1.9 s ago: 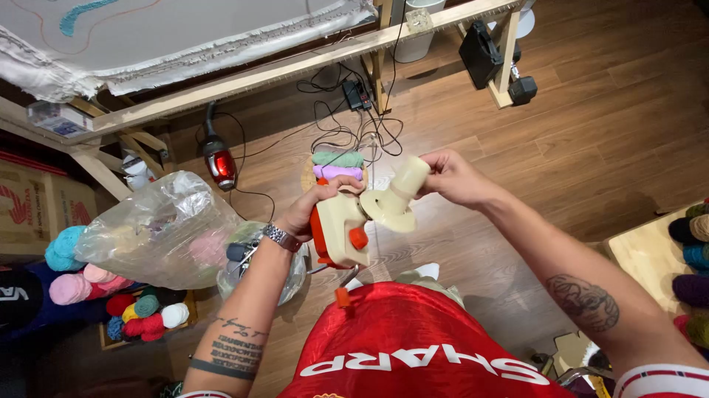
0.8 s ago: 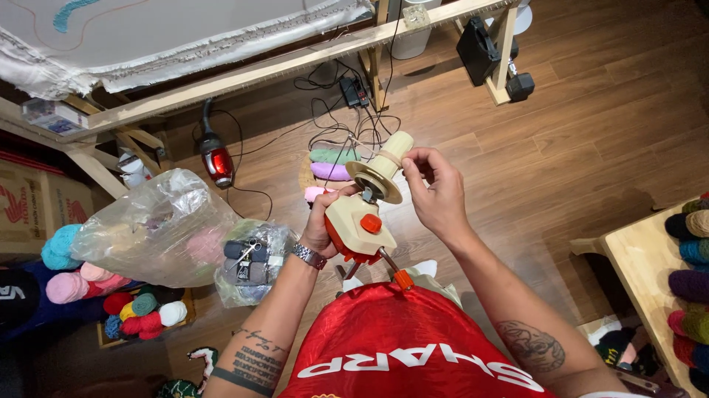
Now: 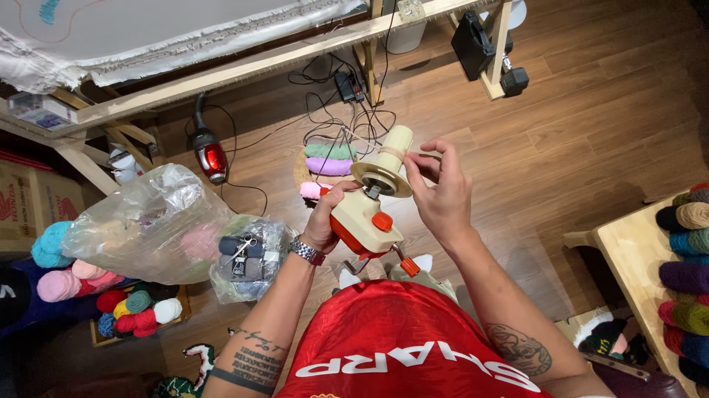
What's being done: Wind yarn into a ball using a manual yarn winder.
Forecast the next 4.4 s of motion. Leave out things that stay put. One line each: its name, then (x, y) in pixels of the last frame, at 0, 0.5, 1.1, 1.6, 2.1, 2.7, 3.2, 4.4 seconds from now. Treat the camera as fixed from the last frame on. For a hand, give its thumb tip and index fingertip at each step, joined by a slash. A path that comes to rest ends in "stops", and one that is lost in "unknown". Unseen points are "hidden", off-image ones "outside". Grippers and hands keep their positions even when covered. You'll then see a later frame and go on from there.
cream and orange yarn winder: (369, 210) (369, 209) (372, 209) (375, 207) (372, 207) (369, 207) (371, 206) (371, 187)
left hand: (342, 191)/(360, 183) (341, 191)/(356, 182) (346, 191)/(361, 179) (346, 188)/(365, 177) (342, 188)/(361, 179) (340, 181)/(360, 176) (342, 182)/(362, 176) (353, 170)/(373, 169)
right hand: (408, 162)/(424, 149) (411, 159)/(420, 149) (414, 162)/(424, 139) (420, 152)/(421, 146) (419, 151)/(416, 149) (419, 148)/(424, 143) (421, 149)/(420, 148) (381, 173)/(371, 171)

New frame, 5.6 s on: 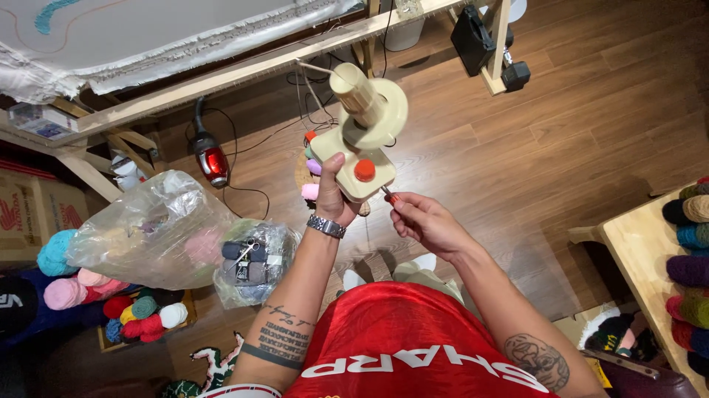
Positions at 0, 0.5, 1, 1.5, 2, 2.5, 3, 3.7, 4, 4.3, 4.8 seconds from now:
cream and orange yarn winder: (357, 146) (363, 141) (354, 125) (350, 138) (354, 122) (354, 104) (343, 92) (359, 81) (363, 88) (359, 105) (354, 121)
left hand: (345, 152)/(354, 136) (357, 152)/(364, 138) (338, 133)/(348, 120) (347, 147)/(349, 135) (347, 129)/(361, 115) (347, 112)/(370, 94) (311, 105)/(353, 85) (345, 89)/(359, 62) (343, 94)/(363, 76) (353, 117)/(357, 98) (351, 135)/(353, 117)
right hand: (396, 205)/(387, 205) (432, 162)/(426, 149) (364, 204)/(370, 193) (400, 172)/(408, 162) (368, 214)/(375, 198) (391, 175)/(394, 154) (378, 176)/(385, 169) (386, 162)/(385, 153) (381, 180)/(382, 174) (395, 178)/(398, 166) (378, 193)/(386, 175)

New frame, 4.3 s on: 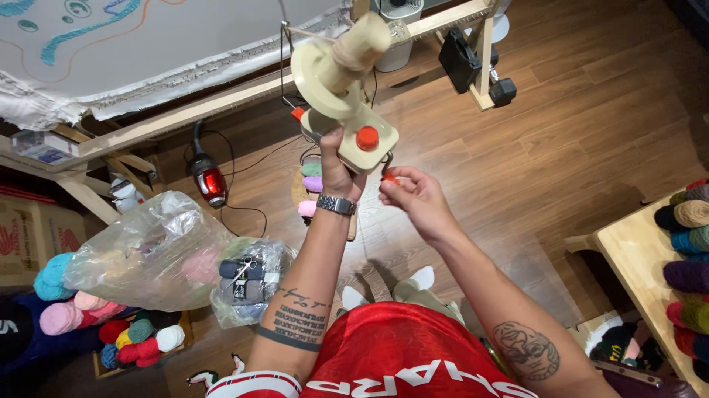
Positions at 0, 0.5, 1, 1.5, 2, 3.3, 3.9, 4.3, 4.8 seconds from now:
cream and orange yarn winder: (347, 116) (343, 131) (345, 148) (349, 154) (367, 150) (386, 151) (383, 150) (384, 144) (379, 140)
left hand: (341, 127)/(345, 110) (341, 144)/(342, 128) (341, 157)/(337, 141) (341, 164)/(338, 151) (364, 163)/(357, 148) (376, 163)/(373, 154) (377, 162)/(370, 152) (374, 159)/(374, 145) (371, 149)/(369, 134)
right hand: (384, 184)/(387, 173) (367, 198)/(375, 181) (401, 178)/(408, 167) (410, 172)/(418, 164) (425, 179)/(430, 172) (454, 168)/(458, 158) (446, 169)/(451, 162) (440, 179)/(441, 171) (434, 199)/(428, 193)

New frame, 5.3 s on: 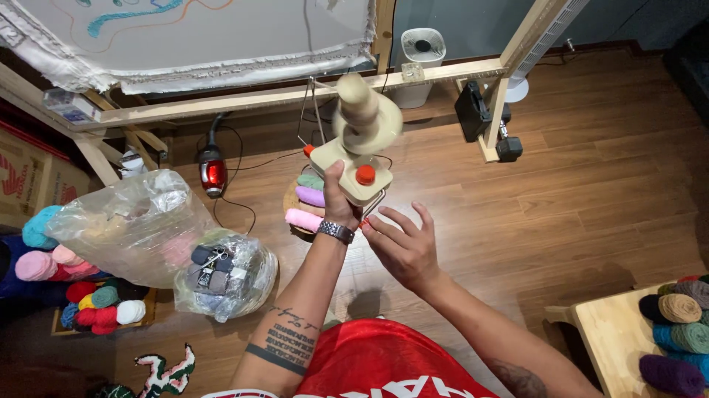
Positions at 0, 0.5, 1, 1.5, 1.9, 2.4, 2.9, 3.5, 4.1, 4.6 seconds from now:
cream and orange yarn winder: (354, 153) (352, 157) (347, 162) (348, 164) (352, 159) (350, 160) (346, 168) stops
left hand: (341, 160)/(353, 148) (339, 162)/(346, 151) (329, 173)/(342, 164) (337, 175)/(348, 166) (330, 166)/(345, 152) (331, 169)/(347, 157) (336, 178)/(346, 168) (340, 186)/(348, 174) (323, 177)/(341, 166) (327, 175)/(344, 167)
right hand: (366, 234)/(361, 231) (394, 198)/(392, 193) (404, 188)/(402, 181) (410, 193)/(407, 187) (368, 232)/(364, 229) (370, 223)/(369, 220) (392, 203)/(391, 196) (390, 202)/(390, 196) (392, 195)/(394, 190) (400, 189)/(400, 185)

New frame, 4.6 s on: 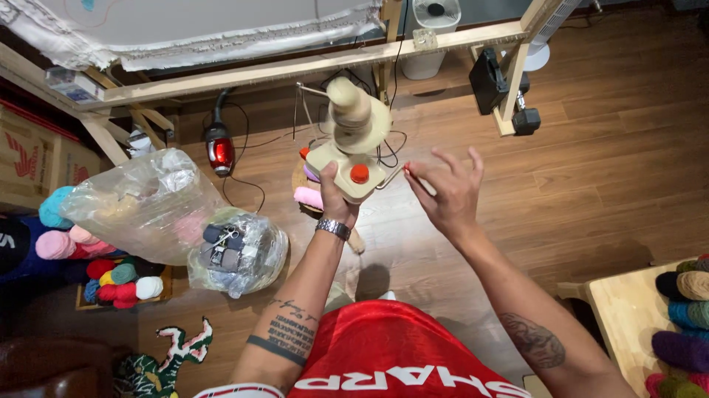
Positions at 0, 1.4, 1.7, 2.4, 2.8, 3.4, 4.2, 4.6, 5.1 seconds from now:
right hand: (409, 175)/(409, 171) (398, 181)/(402, 176) (365, 225)/(364, 220) (378, 222)/(376, 217) (371, 211)/(371, 207) (371, 211)/(373, 205) (357, 229)/(360, 223) (397, 189)/(399, 180) (405, 184)/(407, 176)

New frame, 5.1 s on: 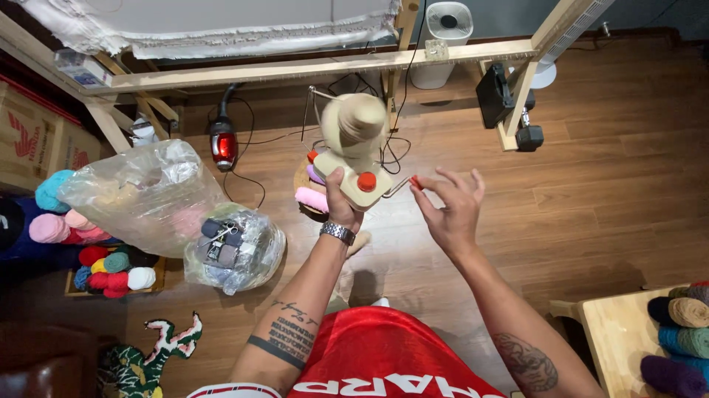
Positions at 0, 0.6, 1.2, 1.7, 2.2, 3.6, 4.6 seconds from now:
right hand: (414, 189)/(417, 182) (413, 192)/(416, 183) (409, 199)/(414, 192) (378, 230)/(377, 222) (366, 236)/(372, 227) (396, 212)/(397, 204) (363, 234)/(371, 226)

